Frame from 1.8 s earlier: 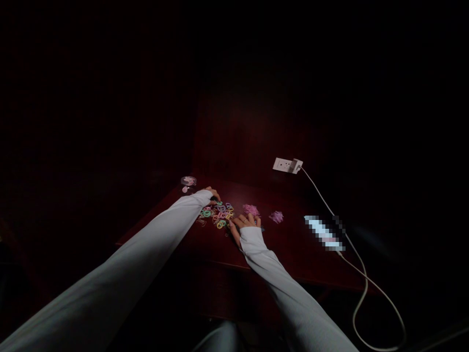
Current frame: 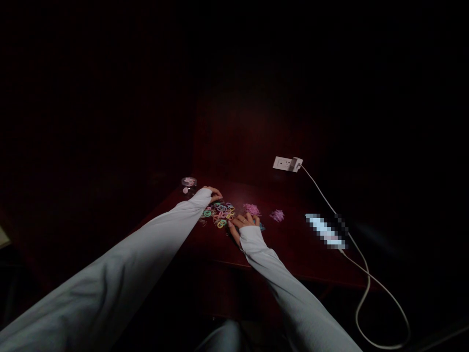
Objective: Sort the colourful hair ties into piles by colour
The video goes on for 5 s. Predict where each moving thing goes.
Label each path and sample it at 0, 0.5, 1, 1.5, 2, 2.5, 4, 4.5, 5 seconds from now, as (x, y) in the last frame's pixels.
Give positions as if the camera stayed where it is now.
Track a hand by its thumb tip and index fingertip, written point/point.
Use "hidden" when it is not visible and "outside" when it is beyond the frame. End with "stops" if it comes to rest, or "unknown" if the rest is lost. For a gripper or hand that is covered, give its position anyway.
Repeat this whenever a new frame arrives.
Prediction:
left hand: (221, 197)/(221, 198) (220, 204)/(222, 202) (222, 206)/(223, 206) (220, 200)/(219, 201) (221, 204)/(221, 206) (222, 206)/(221, 208) (221, 204)/(220, 209) (222, 201)/(226, 209) (226, 207)/(224, 213)
right hand: (230, 222)/(228, 222) (230, 222)/(227, 221) (230, 223)/(227, 222) (230, 222)/(229, 222) (224, 209)/(226, 211) (223, 207)/(224, 210) (232, 204)/(232, 212) stops

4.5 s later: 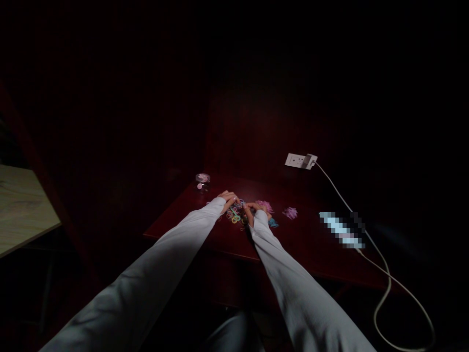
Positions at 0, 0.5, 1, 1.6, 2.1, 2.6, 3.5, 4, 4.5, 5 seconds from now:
purple hair tie: hidden (242, 204) (254, 203) (274, 216) hidden hidden hidden hidden hidden hidden
brown hair tie: hidden hidden hidden hidden hidden (241, 227) (300, 220) (292, 227) stops
left hand: (236, 197)/(238, 205) (238, 203)/(237, 209) (234, 198)/(232, 203) (233, 203)/(232, 207) (223, 195)/(222, 198) (225, 199)/(223, 205) (229, 203)/(228, 207) unknown
right hand: (246, 201)/(243, 207) (244, 201)/(242, 208) (254, 200)/(254, 205) (274, 212)/(273, 218) (252, 217)/(252, 214) (240, 224)/(243, 225) (301, 219)/(301, 225) (291, 224)/(296, 231) (292, 224)/(296, 231) (258, 217)/(259, 216)

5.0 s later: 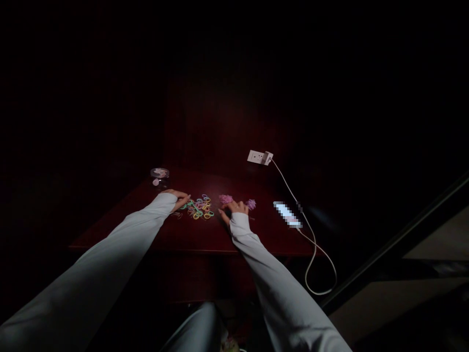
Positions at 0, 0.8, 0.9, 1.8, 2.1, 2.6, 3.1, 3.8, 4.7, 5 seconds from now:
brown hair tie: hidden hidden hidden (211, 205) (209, 206) (236, 210) (256, 219) stops
left hand: (190, 196)/(185, 204) (192, 198)/(187, 205) (192, 199)/(186, 206) (207, 203)/(208, 208) (206, 201)/(207, 205) (196, 194)/(196, 199) (183, 189)/(183, 194) (183, 192)/(182, 197) (189, 197)/(184, 204) (189, 196)/(186, 203)
right hand: (221, 209)/(222, 209) (204, 215)/(206, 216) (204, 215)/(205, 216) (213, 203)/(212, 209) (211, 203)/(211, 209) (236, 207)/(236, 211) (256, 216)/(257, 221) (218, 213)/(217, 210) (202, 211)/(202, 210) (203, 209)/(203, 209)

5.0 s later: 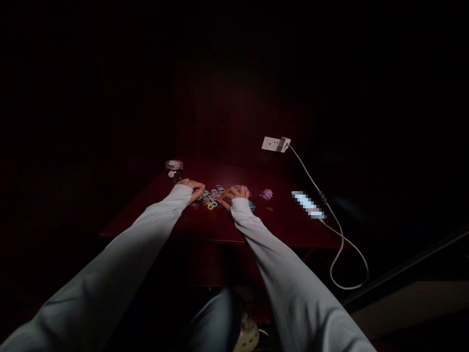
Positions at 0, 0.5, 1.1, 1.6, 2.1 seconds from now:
brown hair tie: (218, 198) (274, 200) (274, 209) stops
right hand: (218, 200)/(218, 200) (277, 200)/(278, 205) (274, 207)/(275, 211) (275, 206)/(274, 206) (232, 204)/(232, 200)

